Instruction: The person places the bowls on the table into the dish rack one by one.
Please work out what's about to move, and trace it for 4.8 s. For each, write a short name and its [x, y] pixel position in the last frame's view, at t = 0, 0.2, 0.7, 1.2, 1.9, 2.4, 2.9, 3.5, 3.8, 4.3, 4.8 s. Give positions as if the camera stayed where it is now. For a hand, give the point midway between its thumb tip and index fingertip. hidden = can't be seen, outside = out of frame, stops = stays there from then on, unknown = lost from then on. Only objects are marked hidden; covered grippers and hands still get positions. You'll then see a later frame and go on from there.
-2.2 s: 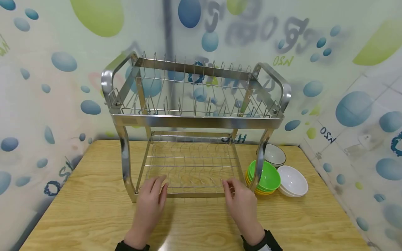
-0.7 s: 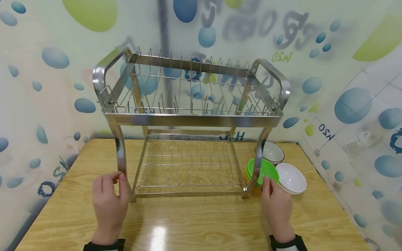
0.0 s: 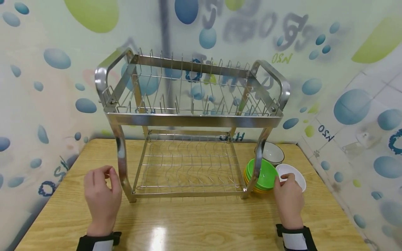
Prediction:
green plastic bowl: [263, 174] [263, 174] [263, 174] [264, 173] [265, 173] [268, 172] [273, 172] [278, 173] [282, 174] [276, 178] [261, 179]
left hand: [107, 169] [107, 169] [111, 169] [109, 169] [111, 167] [123, 166] [137, 165] [149, 163] [154, 162] [160, 163] [166, 163]
right hand: [278, 178] [277, 178] [274, 179] [278, 178] [280, 170] [280, 165] [288, 164] [295, 168] [299, 171] [292, 173] [275, 172]

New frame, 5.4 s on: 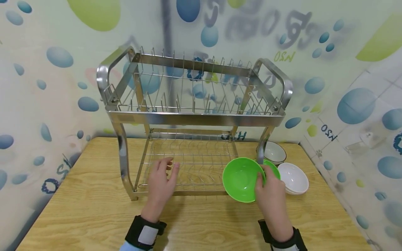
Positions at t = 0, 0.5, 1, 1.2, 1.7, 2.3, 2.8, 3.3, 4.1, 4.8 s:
green plastic bowl: [243, 180] [229, 177] [220, 176] [214, 177] [202, 177] [200, 178] [199, 178] [199, 178] [197, 176] [196, 176]
left hand: [173, 162] [178, 161] [184, 161] [187, 161] [187, 161] [187, 162] [189, 164] [188, 165] [184, 165] [183, 164]
right hand: [256, 170] [241, 168] [230, 166] [225, 166] [211, 165] [208, 165] [207, 165] [207, 166] [215, 169] [236, 178]

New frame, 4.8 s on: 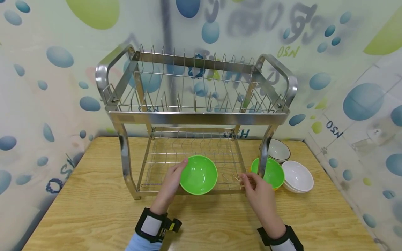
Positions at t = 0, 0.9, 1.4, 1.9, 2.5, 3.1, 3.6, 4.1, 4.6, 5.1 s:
green plastic bowl: [199, 175] [198, 175] [198, 175] [192, 171] [183, 155] [184, 141] [182, 138] [174, 138] [171, 132] [171, 138]
left hand: [186, 164] [185, 163] [184, 161] [177, 159] [168, 142] [171, 126] [174, 125] [170, 126] [169, 129] [169, 130]
right hand: [239, 177] [252, 179] stops

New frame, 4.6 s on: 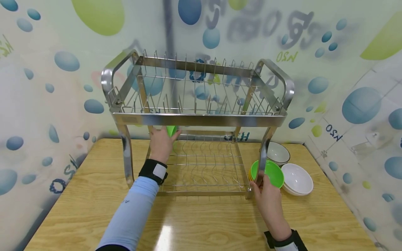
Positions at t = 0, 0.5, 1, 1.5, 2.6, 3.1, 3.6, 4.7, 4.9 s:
left hand: [170, 131] [170, 132] [168, 135] [168, 137] [171, 139] [179, 148] [180, 155] [173, 158] [170, 159]
right hand: [251, 181] [251, 181] [251, 181] [251, 182] [251, 175] [253, 168] [261, 166] [276, 173] [278, 174]

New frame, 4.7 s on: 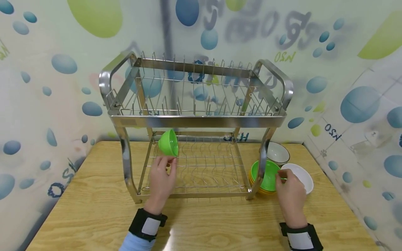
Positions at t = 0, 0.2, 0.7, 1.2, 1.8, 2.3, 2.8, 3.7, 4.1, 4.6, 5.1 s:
green plastic bowl: [267, 176] [267, 176] [267, 176] [267, 176] [267, 176] [266, 175] [267, 175] [270, 174] [274, 173] [281, 172] [284, 176]
left hand: [172, 160] [169, 161] [162, 161] [157, 162] [157, 162] [158, 162] [158, 163] [160, 161] [161, 159] [164, 158] [170, 159]
right hand: [276, 173] [278, 174] [283, 176] [281, 181] [280, 182] [281, 181] [283, 179] [287, 172] [293, 170] [302, 171] [305, 175]

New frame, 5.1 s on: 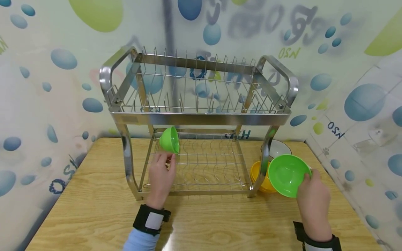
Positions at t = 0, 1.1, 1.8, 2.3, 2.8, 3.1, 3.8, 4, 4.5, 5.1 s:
green plastic bowl: [289, 176] [260, 179] [240, 181] [226, 179] [219, 177] [214, 177] [210, 178] [209, 177] [210, 177] [206, 172]
left hand: [171, 156] [179, 156] [184, 157] [191, 158] [195, 158] [196, 159] [197, 157] [199, 161] [200, 161] [195, 160]
right hand: [308, 174] [274, 172] [252, 173] [237, 170] [229, 169] [225, 168] [218, 167] stops

